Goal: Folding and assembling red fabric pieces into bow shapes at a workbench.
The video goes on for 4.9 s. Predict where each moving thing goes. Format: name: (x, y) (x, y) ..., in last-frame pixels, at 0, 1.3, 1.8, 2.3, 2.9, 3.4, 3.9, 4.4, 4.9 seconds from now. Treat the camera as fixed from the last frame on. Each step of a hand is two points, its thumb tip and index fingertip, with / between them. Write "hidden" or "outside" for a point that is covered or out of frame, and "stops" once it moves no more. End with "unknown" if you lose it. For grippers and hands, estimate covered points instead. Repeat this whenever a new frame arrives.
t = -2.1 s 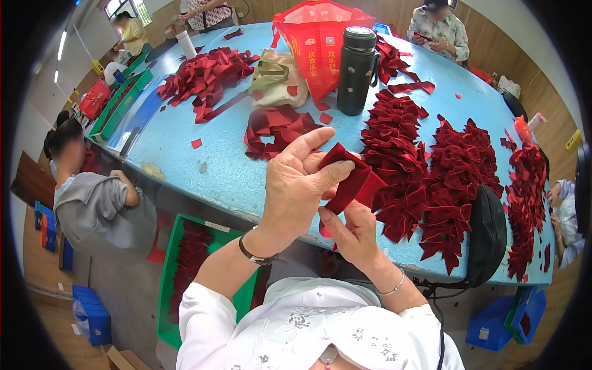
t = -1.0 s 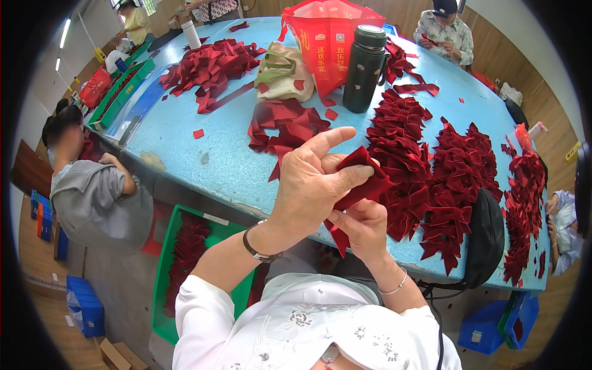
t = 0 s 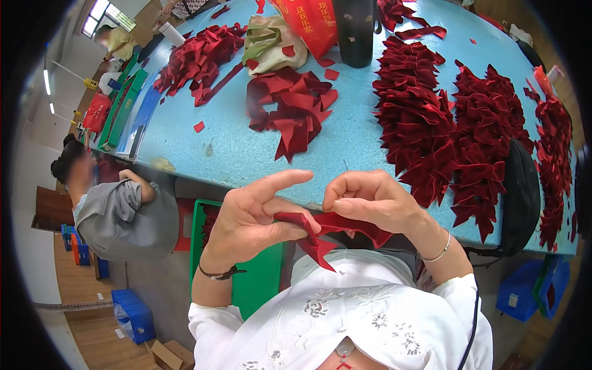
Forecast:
red velvet ribbon: (324, 228) (323, 227) (328, 214) (348, 206) (354, 198) (353, 209) (354, 201) (352, 202) (351, 207)
left hand: (302, 234)/(307, 173) (303, 232)/(306, 174) (319, 212)/(298, 146) (332, 195)/(318, 147) (336, 200)/(336, 181) (337, 215)/(335, 203) (342, 230)/(334, 193) (329, 212)/(336, 189) (330, 216)/(332, 189)
right hand: (337, 213)/(327, 201) (339, 219)/(333, 213) (344, 210)/(340, 205) (352, 204)/(355, 209) (360, 197)/(357, 196) (358, 204)/(357, 206) (359, 197)/(357, 198) (357, 202)/(349, 199) (356, 201)/(354, 206)

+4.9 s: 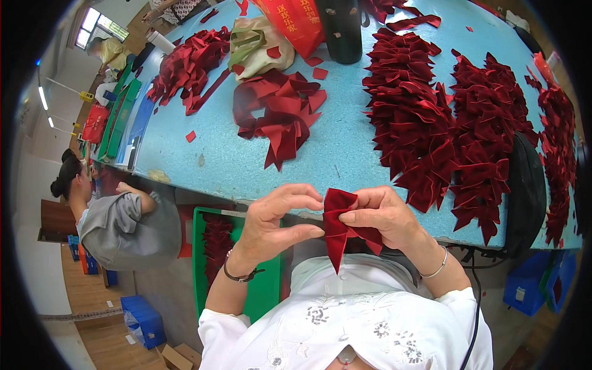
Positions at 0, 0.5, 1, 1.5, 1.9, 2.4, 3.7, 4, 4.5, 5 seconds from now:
red velvet ribbon: (339, 218) (337, 224) (332, 232) (334, 223) (324, 218) (319, 217) (311, 214) (314, 213) (306, 207) (300, 211)
left hand: (318, 229)/(318, 201) (317, 237)/(318, 217) (321, 240)/(317, 225) (321, 224)/(325, 200) (318, 216)/(322, 207) (312, 220)/(315, 206) (305, 216)/(309, 202) (304, 215)/(306, 204) (289, 210)/(289, 203) (292, 214)/(293, 204)
right hand: (345, 212)/(343, 218) (340, 225)/(337, 224) (339, 230)/(333, 227) (341, 226)/(338, 223) (345, 216)/(343, 212) (348, 218)/(347, 213) (364, 213)/(354, 206) (378, 202)/(371, 197) (379, 184)/(374, 175) (316, 199)/(313, 188)

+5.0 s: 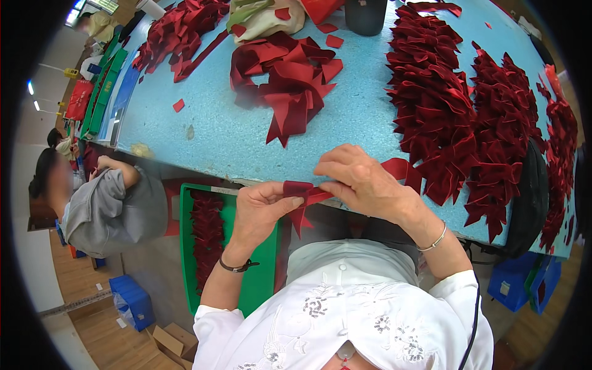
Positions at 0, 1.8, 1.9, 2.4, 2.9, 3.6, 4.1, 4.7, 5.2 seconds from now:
red velvet ribbon: (308, 196) (382, 188) (380, 183) (362, 185) (372, 195) (366, 205) (360, 187) stops
left hand: (299, 199)/(300, 187) (358, 207)/(361, 152) (364, 205)/(351, 150) (359, 188)/(347, 162) (372, 209)/(363, 175) (357, 208)/(361, 192) (348, 182)/(352, 184) (358, 195)/(362, 179) (357, 194)/(361, 179)
right hand: (327, 183)/(324, 170) (378, 200)/(385, 186) (378, 201)/(387, 187) (372, 218)/(382, 197) (378, 194)/(373, 189) (375, 186)/(374, 187) (376, 205)/(391, 191) (384, 191)/(385, 184) (384, 189)/(378, 182)

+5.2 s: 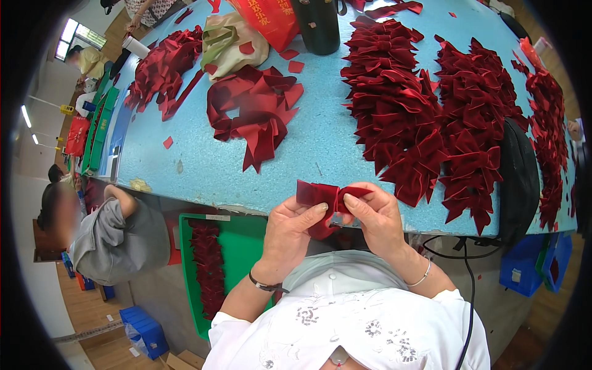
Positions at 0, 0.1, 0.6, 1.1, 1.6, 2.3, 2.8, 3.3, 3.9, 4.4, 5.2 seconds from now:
red velvet ribbon: (329, 200) (330, 200) (332, 202) (329, 204) (340, 196) (350, 190) (348, 192) (353, 194) (344, 204) (341, 203) (335, 209)
left hand: (323, 206)/(326, 193) (323, 206)/(326, 193) (327, 210)/(328, 198) (313, 198)/(319, 197) (328, 216)/(330, 205) (318, 230)/(317, 216) (355, 235)/(349, 214) (343, 254)/(347, 238) (329, 244)/(328, 241) (329, 234)/(328, 227) (319, 223)/(313, 211)
right hand: (348, 199)/(343, 193) (344, 202)/(341, 199) (342, 202)/(339, 201) (338, 209)/(338, 211) (349, 197)/(347, 192) (361, 189)/(360, 183) (354, 194)/(353, 191) (358, 190)/(359, 185) (344, 203)/(344, 200) (344, 205)/(341, 208) (352, 212)/(340, 216)

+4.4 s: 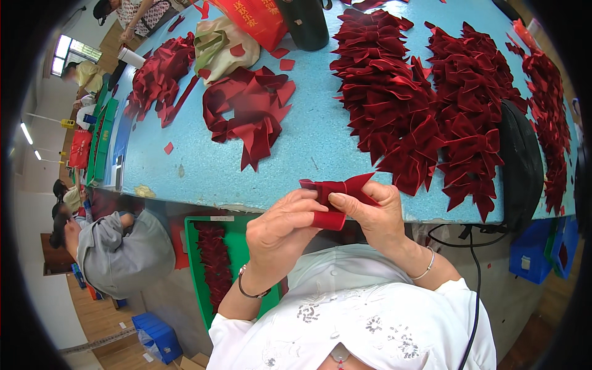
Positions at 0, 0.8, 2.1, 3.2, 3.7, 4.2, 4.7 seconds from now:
left hand: (323, 228)/(321, 221) (311, 217)/(305, 206) (304, 211)/(301, 201) (291, 218)/(298, 215) (306, 217)/(311, 206) (298, 217)/(300, 210) (306, 219)/(306, 210)
right hand: (336, 198)/(335, 201) (346, 205)/(335, 209) (334, 207)/(331, 198) (335, 212)/(333, 203) (335, 208)/(334, 200) (337, 212)/(335, 201) (337, 214)/(335, 199)

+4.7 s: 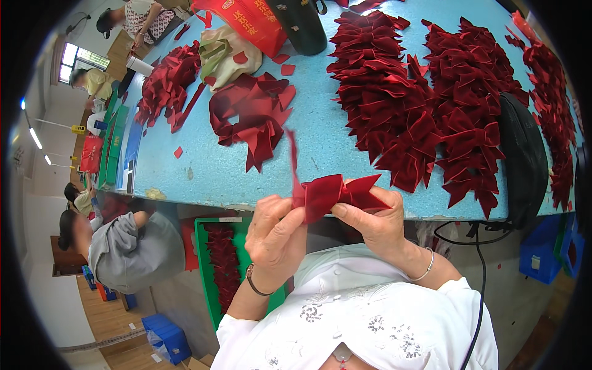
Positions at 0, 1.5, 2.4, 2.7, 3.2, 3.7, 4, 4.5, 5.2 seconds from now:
red velvet ribbon: (331, 194) (328, 200) stops
left hand: (306, 215)/(304, 205) (322, 218)/(314, 205) (322, 225)/(317, 211) (325, 226)/(319, 208) (327, 230)/(320, 210) (314, 219)/(312, 204) (311, 217)/(311, 202) (318, 218)/(313, 204) (324, 219)/(318, 204)
right hand: (336, 210)/(334, 196) (346, 209)/(332, 205) (336, 220)/(333, 217) (331, 219)/(331, 214) (333, 214)/(329, 209) (334, 209)/(329, 207) (333, 213)/(330, 212) (332, 216)/(330, 213) (336, 211)/(332, 205)

